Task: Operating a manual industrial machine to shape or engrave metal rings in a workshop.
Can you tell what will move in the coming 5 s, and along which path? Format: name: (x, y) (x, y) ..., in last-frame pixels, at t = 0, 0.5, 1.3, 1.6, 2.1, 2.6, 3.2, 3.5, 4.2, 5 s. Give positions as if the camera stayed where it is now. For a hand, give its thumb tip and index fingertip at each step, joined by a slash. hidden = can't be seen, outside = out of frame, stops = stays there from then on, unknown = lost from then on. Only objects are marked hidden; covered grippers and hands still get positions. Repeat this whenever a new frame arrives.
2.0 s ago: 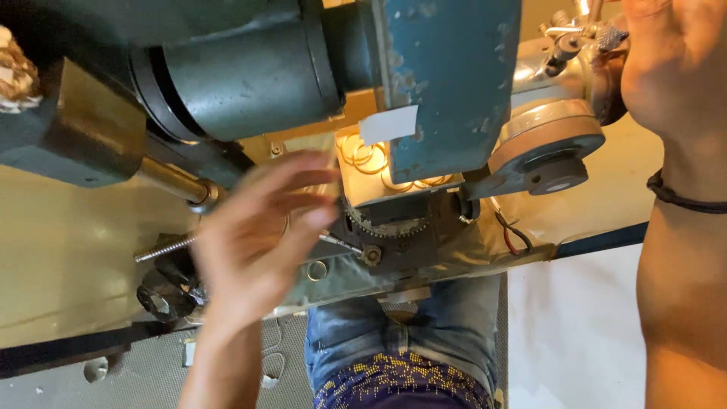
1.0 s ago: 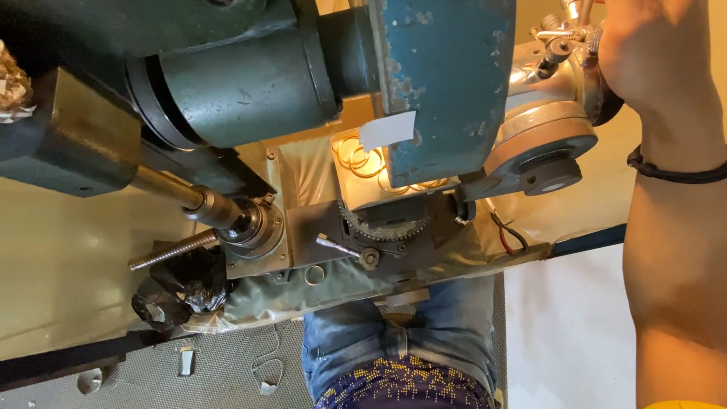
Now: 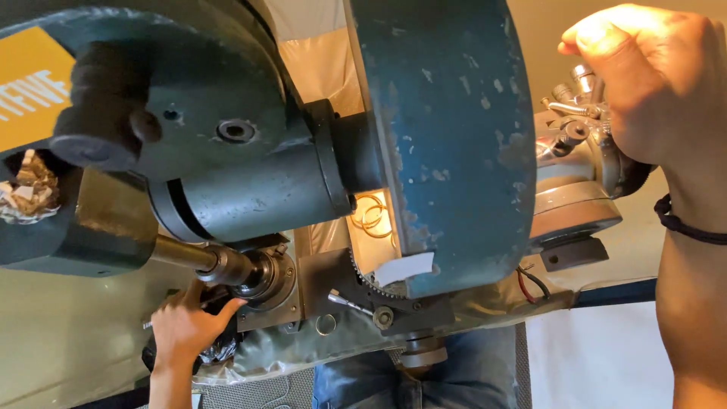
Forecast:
knurled steel feed lever: (187, 304) (206, 314) (216, 324) (218, 326) (221, 327) (224, 324) (213, 313) (221, 320) (216, 316) (213, 313)
left hand: (242, 301)/(205, 285) (248, 304)/(214, 286) (255, 303)/(220, 311) (258, 303)/(223, 325) (261, 302)/(207, 293) (260, 300)/(205, 293) (253, 303)/(220, 323) (259, 303)/(216, 306) (252, 303)/(217, 329) (251, 303)/(218, 306)

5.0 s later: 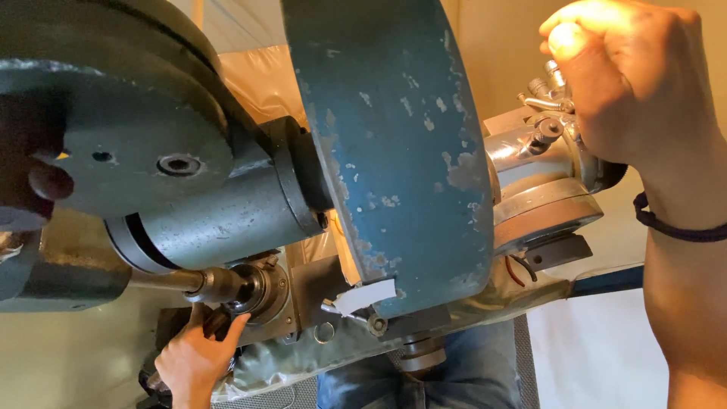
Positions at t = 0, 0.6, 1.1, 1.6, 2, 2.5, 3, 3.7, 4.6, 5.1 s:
chrome indexing lever: (571, 70) (572, 70) (588, 66) (574, 71) (575, 71) (573, 71) (586, 66) (574, 70) (575, 71) (584, 68)
left hand: (245, 318)/(212, 323) (251, 315)/(219, 342) (243, 318)/(212, 321) (250, 316)/(218, 340) (252, 316)/(203, 309) (249, 318)/(212, 335) (244, 315)/(211, 336) (251, 316)/(207, 316) (250, 316)/(214, 339) (241, 320)/(210, 333)
right hand: (568, 39)/(548, 53) (567, 40)/(548, 50) (598, 27)/(568, 64) (570, 40)/(548, 50) (570, 40)/(547, 50) (570, 40)/(548, 46) (599, 22)/(568, 61) (572, 38)/(548, 42) (574, 39)/(550, 45) (592, 29)/(565, 50)

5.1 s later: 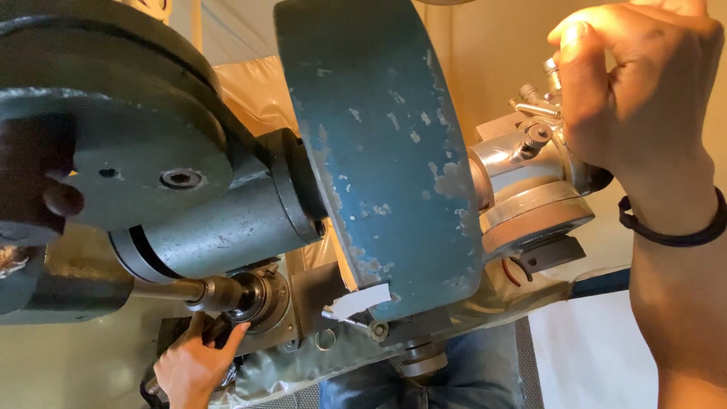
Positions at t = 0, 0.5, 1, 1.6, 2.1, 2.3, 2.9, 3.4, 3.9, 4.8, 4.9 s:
left hand: (243, 326)/(212, 339) (248, 322)/(219, 352) (244, 320)/(211, 313) (252, 323)/(222, 345) (249, 321)/(220, 357) (251, 321)/(218, 344) (249, 322)/(222, 352) (245, 324)/(212, 324) (244, 323)/(212, 324) (249, 321)/(222, 352) (249, 322)/(221, 355)
right hand: (580, 35)/(555, 55) (566, 49)/(540, 46) (582, 37)/(550, 49) (565, 46)/(542, 46) (566, 44)/(542, 47) (565, 45)/(542, 49) (566, 45)/(541, 46) (573, 45)/(548, 50) (581, 39)/(555, 49) (558, 48)/(533, 68) (558, 46)/(533, 66)

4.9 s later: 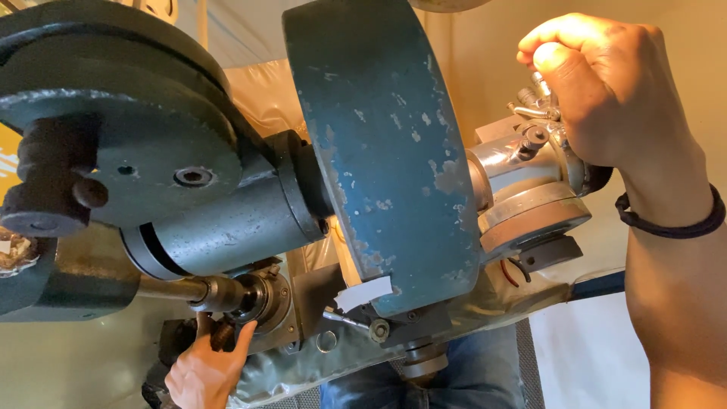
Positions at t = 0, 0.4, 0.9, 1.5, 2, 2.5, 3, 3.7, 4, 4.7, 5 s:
left hand: (250, 326)/(222, 359) (247, 326)/(215, 319) (252, 323)/(218, 349) (250, 324)/(211, 319) (250, 327)/(214, 334) (251, 323)/(220, 354) (244, 328)/(209, 315) (250, 326)/(215, 334) (251, 323)/(219, 338) (250, 322)/(219, 356) (242, 328)/(205, 318)
right hand: (552, 52)/(528, 72) (556, 54)/(529, 64) (555, 54)/(528, 60) (559, 55)/(533, 65) (558, 53)/(531, 65) (556, 52)/(533, 55) (574, 53)/(558, 77) (552, 54)/(535, 60) (553, 55)/(536, 63) (554, 55)/(537, 61) (575, 48)/(546, 63)

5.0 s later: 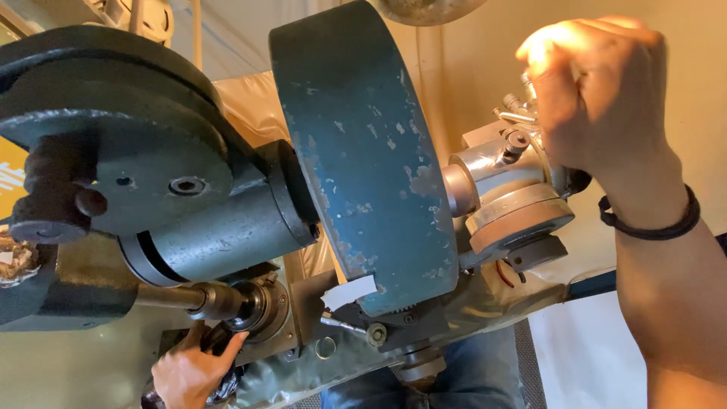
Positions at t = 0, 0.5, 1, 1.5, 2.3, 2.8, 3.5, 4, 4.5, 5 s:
knurled steel feed lever: (206, 345) (212, 347) (206, 343) (214, 347) (208, 345) (215, 348) stops
left hand: (241, 335)/(204, 326) (248, 332)/(216, 340) (241, 335)/(200, 347) (249, 332)/(216, 365) (243, 333)/(207, 380) (250, 331)/(217, 360) (248, 334)/(211, 323) (253, 332)/(204, 313) (253, 331)/(220, 363) (250, 333)/(216, 365)
right hand: (552, 54)/(526, 68) (531, 64)/(513, 65) (539, 62)/(533, 80) (532, 62)/(516, 66) (534, 64)/(522, 71) stops

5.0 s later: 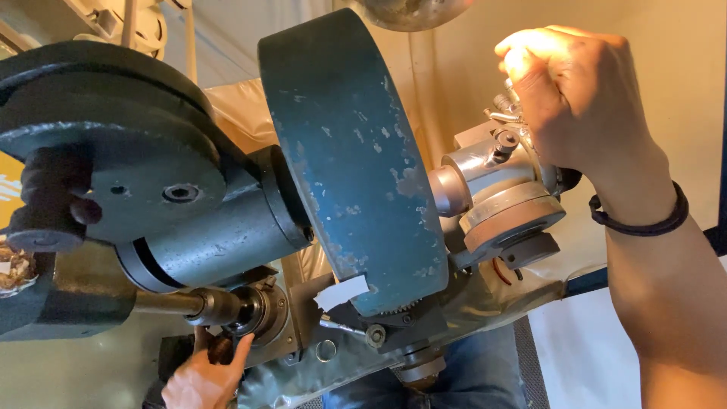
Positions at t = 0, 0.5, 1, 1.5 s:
left hand: (249, 337)/(216, 371) (251, 334)/(219, 354) (247, 339)/(212, 334) (241, 341)/(204, 327)

